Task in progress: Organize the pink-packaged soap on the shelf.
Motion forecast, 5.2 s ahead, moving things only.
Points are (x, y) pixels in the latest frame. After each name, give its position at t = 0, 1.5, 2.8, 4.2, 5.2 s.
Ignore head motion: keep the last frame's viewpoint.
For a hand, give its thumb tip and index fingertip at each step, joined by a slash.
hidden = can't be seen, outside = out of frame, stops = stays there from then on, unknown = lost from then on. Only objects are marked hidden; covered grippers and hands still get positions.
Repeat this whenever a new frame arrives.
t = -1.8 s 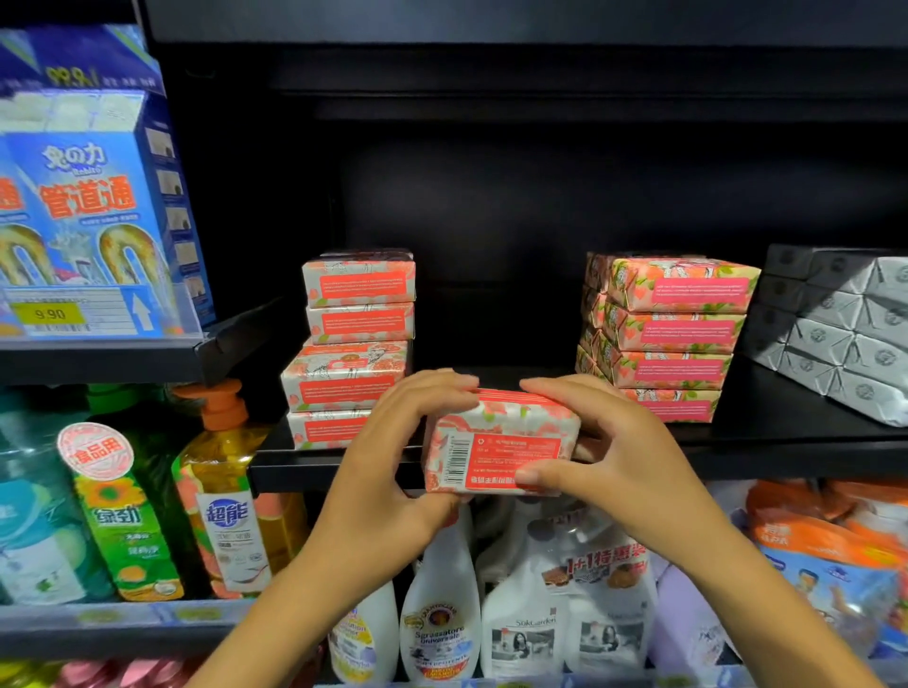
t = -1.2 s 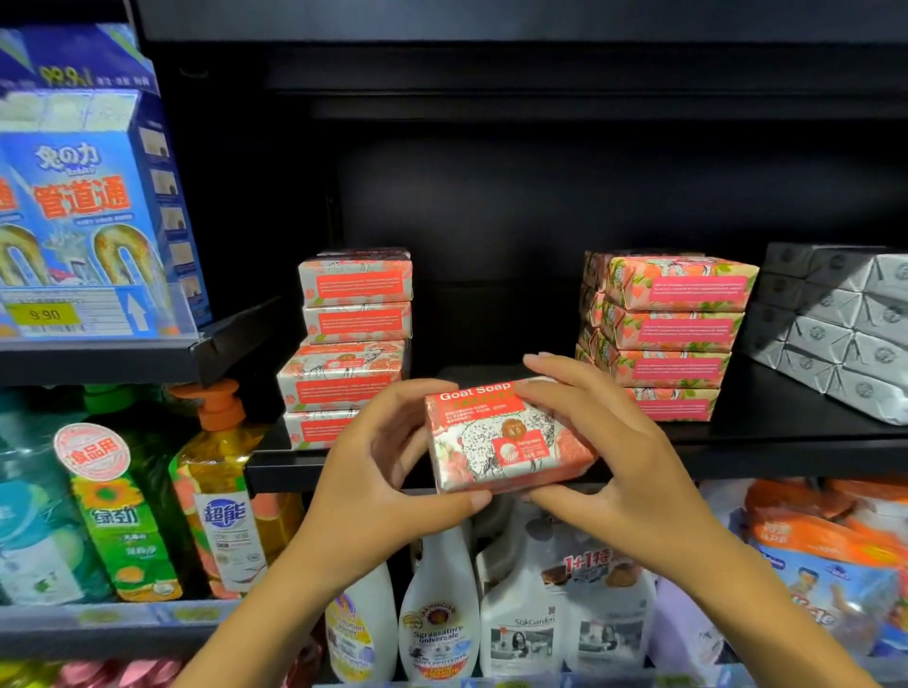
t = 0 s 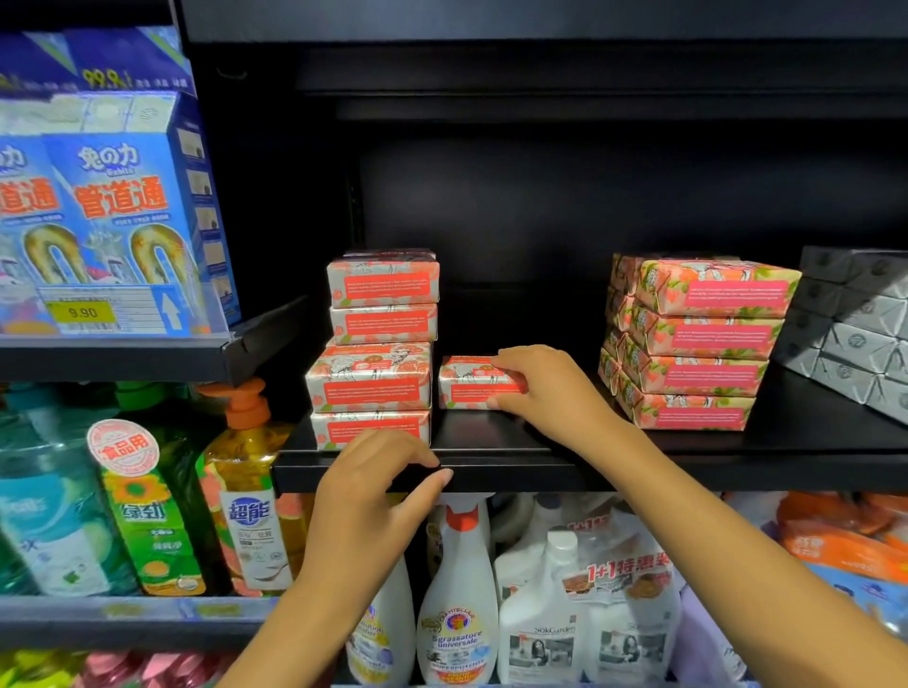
pink and white soap box: (369, 376) (513, 365) (483, 348) (485, 356) (485, 356)
pink and white soap box: (369, 426) (388, 404) (413, 398) (512, 313) (484, 318)
left hand: (443, 473)/(437, 466) (431, 437)/(396, 365) (455, 444)/(415, 362) (498, 340)/(489, 310) (413, 452)/(390, 436)
right hand: (482, 398)/(485, 360) (491, 404)/(514, 328) (477, 366)/(480, 301) (527, 480)/(529, 432) (389, 288)/(406, 225)

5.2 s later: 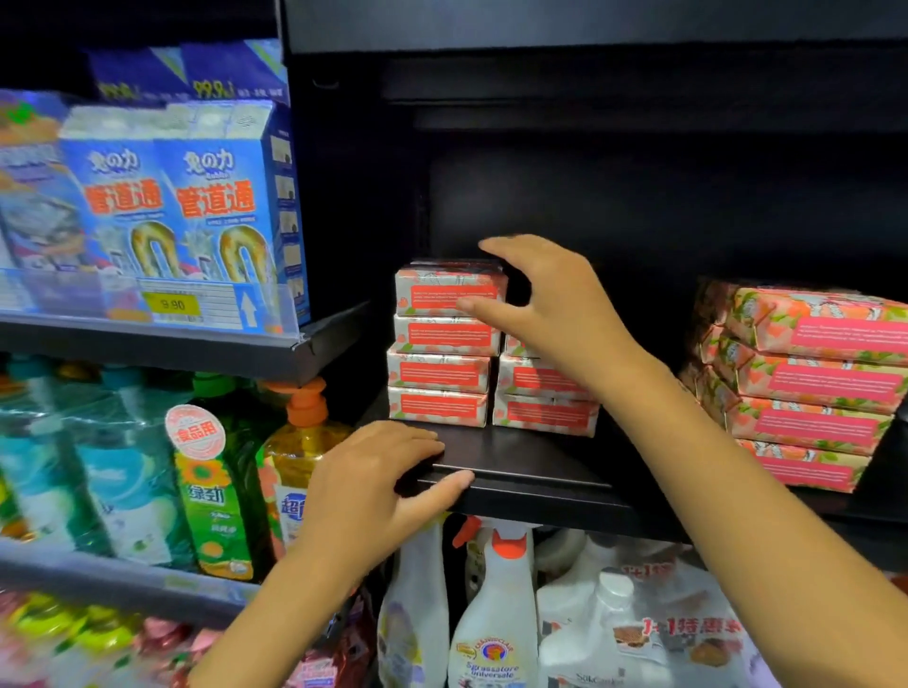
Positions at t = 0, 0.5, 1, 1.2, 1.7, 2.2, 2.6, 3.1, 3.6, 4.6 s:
pink and white soap box: (447, 291) (434, 293) (519, 317) (585, 400) (626, 450) (595, 293) (552, 296) (562, 291) stops
pink and white soap box: (445, 333) (445, 333) (445, 333) (445, 333) (470, 332) (477, 417) (484, 428) (537, 426) (584, 444) (567, 421)
left hand: (467, 472)/(442, 451) (468, 471)/(443, 450) (462, 408)/(436, 367) (480, 348)/(452, 287) (499, 371)/(467, 296) (505, 480)/(472, 382) (512, 494)/(473, 399) (578, 477)/(537, 392) (619, 485)/(582, 405) (547, 443)/(539, 402)
right hand: (456, 300)/(477, 237) (420, 324)/(444, 269) (487, 369)/(534, 278) (546, 453)/(597, 359) (599, 499)/(641, 408) (563, 341)/(603, 256) (534, 317)/(551, 260) (592, 370)/(608, 311) (621, 514)/(622, 476) (625, 517)/(624, 475)

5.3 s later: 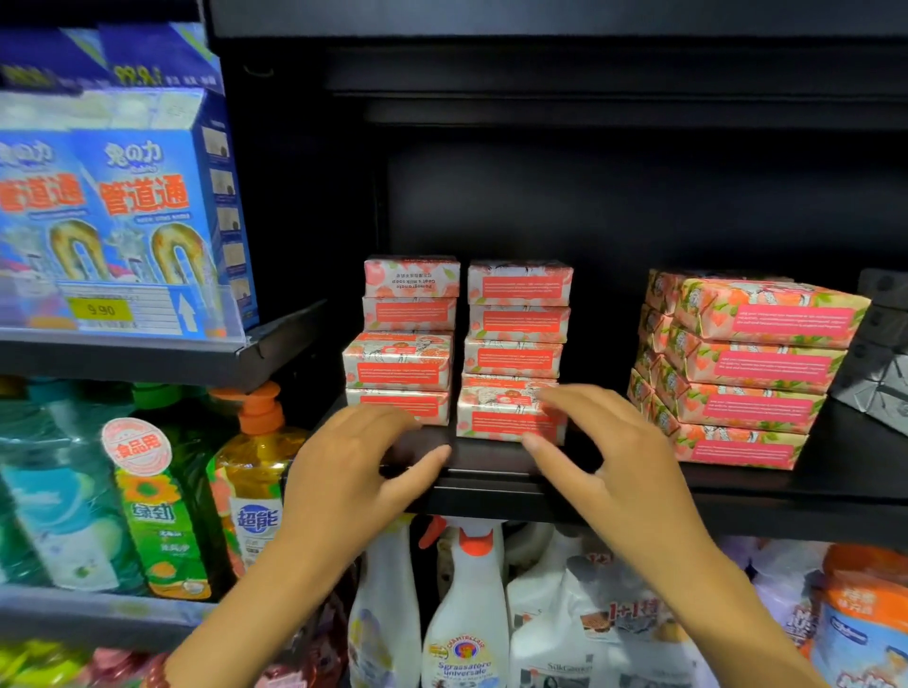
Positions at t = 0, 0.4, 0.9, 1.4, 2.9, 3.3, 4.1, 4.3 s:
pink and white soap box: (397, 360) (397, 360) (389, 368) (512, 365) (498, 374) (514, 385) stops
pink and white soap box: (400, 406) (400, 406) (400, 406) (402, 395) (396, 388) (485, 333) (545, 339) (543, 338)
left hand: (444, 448)/(421, 440) (424, 476)/(398, 452) (424, 478)/(397, 456) (430, 420)/(416, 380) (440, 439)/(400, 350) (528, 374)/(487, 305) (517, 361)/(500, 322) (520, 357)/(504, 318)
right hand: (512, 432)/(519, 387) (374, 382)/(385, 330) (372, 396)/(390, 334) (489, 414)/(521, 329) (488, 400)/(493, 343) (563, 428)/(577, 381) (567, 516)/(584, 475) (568, 518)/(585, 475)

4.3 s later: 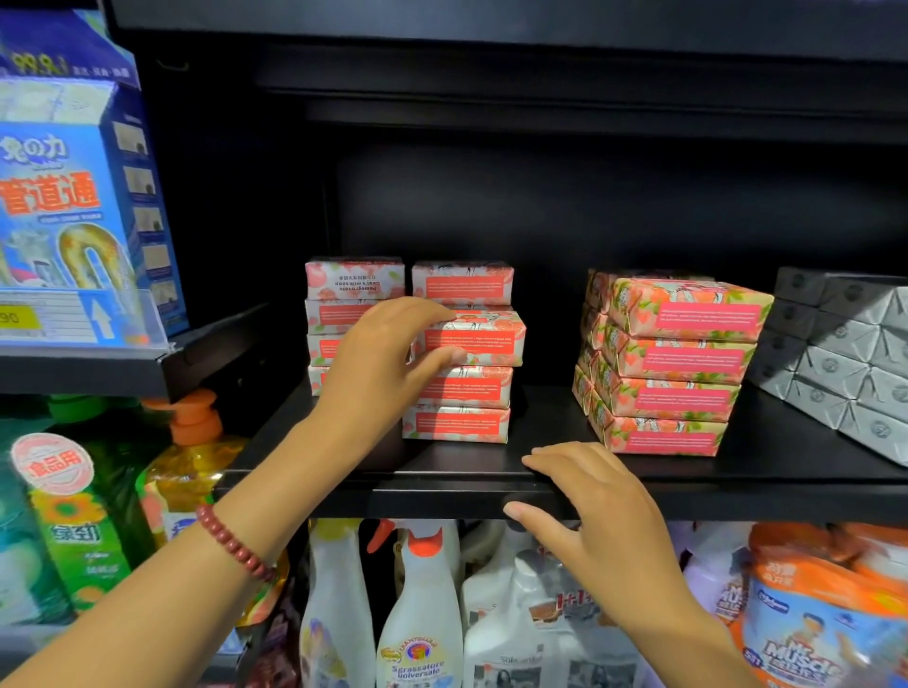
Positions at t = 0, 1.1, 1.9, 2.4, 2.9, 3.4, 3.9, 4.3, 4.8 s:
pink and white soap box: (472, 338) (451, 339) stops
pink and white soap box with black lettering: (355, 278) (349, 278) (304, 261) (488, 368) (570, 412) (487, 270) (431, 304) (438, 294) (466, 293)
pink and white soap box: (332, 316) (332, 316) (332, 316) (332, 316) (374, 313) (339, 359) (325, 406) (401, 434) (481, 444)
left hand: (461, 357)/(446, 319) (347, 479)/(349, 444) (350, 477)/(350, 444) (354, 381)/(340, 327) (374, 349)/(358, 292) (325, 399)/(310, 347) (323, 435)/(291, 384) (399, 452)/(376, 406) (467, 501)/(459, 434)
right hand: (510, 514)/(527, 470) (291, 299)/(321, 280) (291, 278)/(315, 241) (449, 358)/(477, 309) (541, 407)/(561, 359) (475, 289)/(500, 246) (429, 323)/(445, 280) (425, 304)/(435, 262) (543, 519)/(541, 470)

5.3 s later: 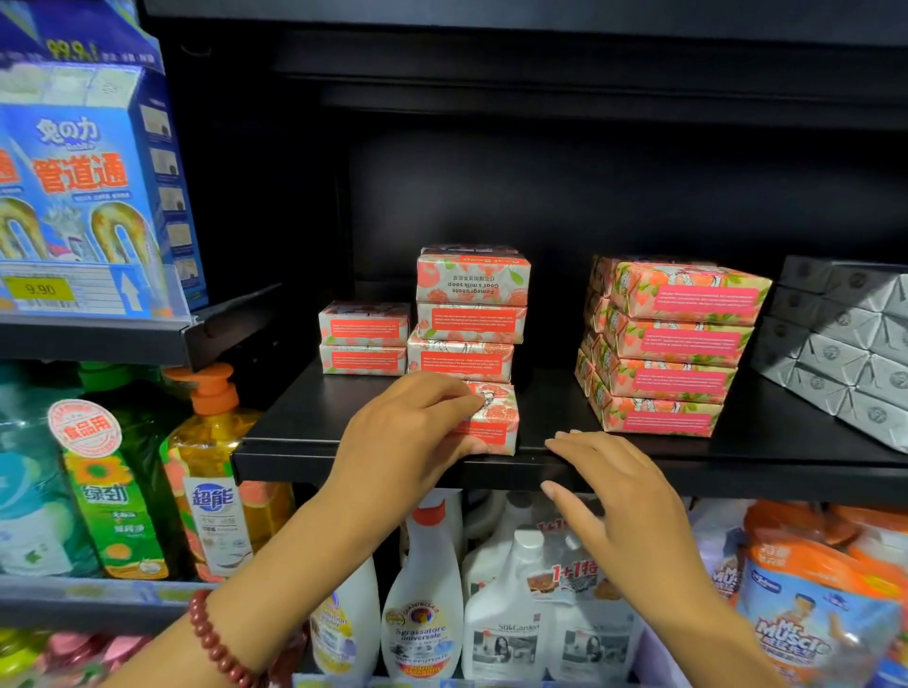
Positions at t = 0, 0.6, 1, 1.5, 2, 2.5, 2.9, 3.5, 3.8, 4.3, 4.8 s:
pink and white soap box: (484, 418) (479, 406) (456, 416) stops
pink and white soap box: (365, 323) (365, 323) (365, 323) (383, 328) (379, 342) (327, 376) (265, 427) (238, 445) (242, 452) (309, 424) (357, 399)
pink and white soap box: (363, 360) (363, 360) (363, 360) (363, 360) (363, 360) (363, 360) (337, 353) (323, 372) (313, 373) (426, 345) (453, 367)
left hand: (470, 447)/(469, 404) (475, 430)/(473, 383) (416, 375)/(398, 343) (379, 362)/(372, 315) (379, 373)/(367, 309) (362, 423)/(318, 334) (302, 477)/(265, 369) (284, 504)/(248, 385) (286, 512)/(249, 389) (354, 490)/(311, 365) (394, 456)/(358, 344)
right hand: (549, 497)/(550, 450) (547, 492)/(550, 448) (513, 494)/(521, 457) (488, 478)/(502, 449) (488, 482)/(501, 452) (451, 388)/(446, 368) (345, 367)/(347, 361) (310, 404)/(327, 375) (300, 407)/(320, 370) (402, 383)/(429, 305) (432, 390)/(449, 345)

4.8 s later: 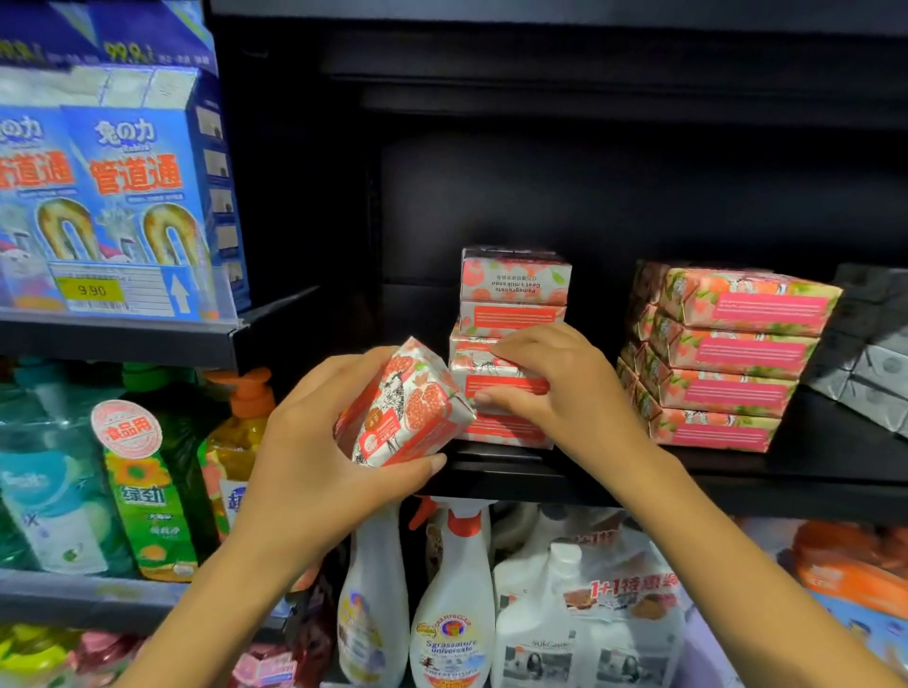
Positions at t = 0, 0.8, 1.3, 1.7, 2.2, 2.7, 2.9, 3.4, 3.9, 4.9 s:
pink and white soap box: (407, 407) (542, 328) (530, 336) (528, 334) (514, 334) stops
pink and white soap box: (497, 374) (512, 385) stops
pink soap box with green leaves: (749, 301) (749, 301) (749, 301) (749, 301) (749, 301) (736, 311) (783, 361) (814, 410) (854, 416) (874, 433)
left hand: (446, 467)/(412, 351) (566, 360)/(565, 298) (543, 354)/(530, 307) (539, 350)/(532, 298) (715, 477)/(660, 457) (731, 485)/(667, 466) (737, 429)/(717, 429) (819, 421)/(788, 422) (853, 439)/(800, 391) (902, 461)/(795, 371)
right hand: (475, 398)/(491, 351) (579, 468)/(586, 445) (580, 484)/(587, 448) (586, 475)/(591, 440) (754, 332)/(784, 257) (774, 336)/(775, 285) (861, 370)/(857, 321) (864, 459)/(885, 377) (901, 463)/(907, 389) (880, 466)/outside

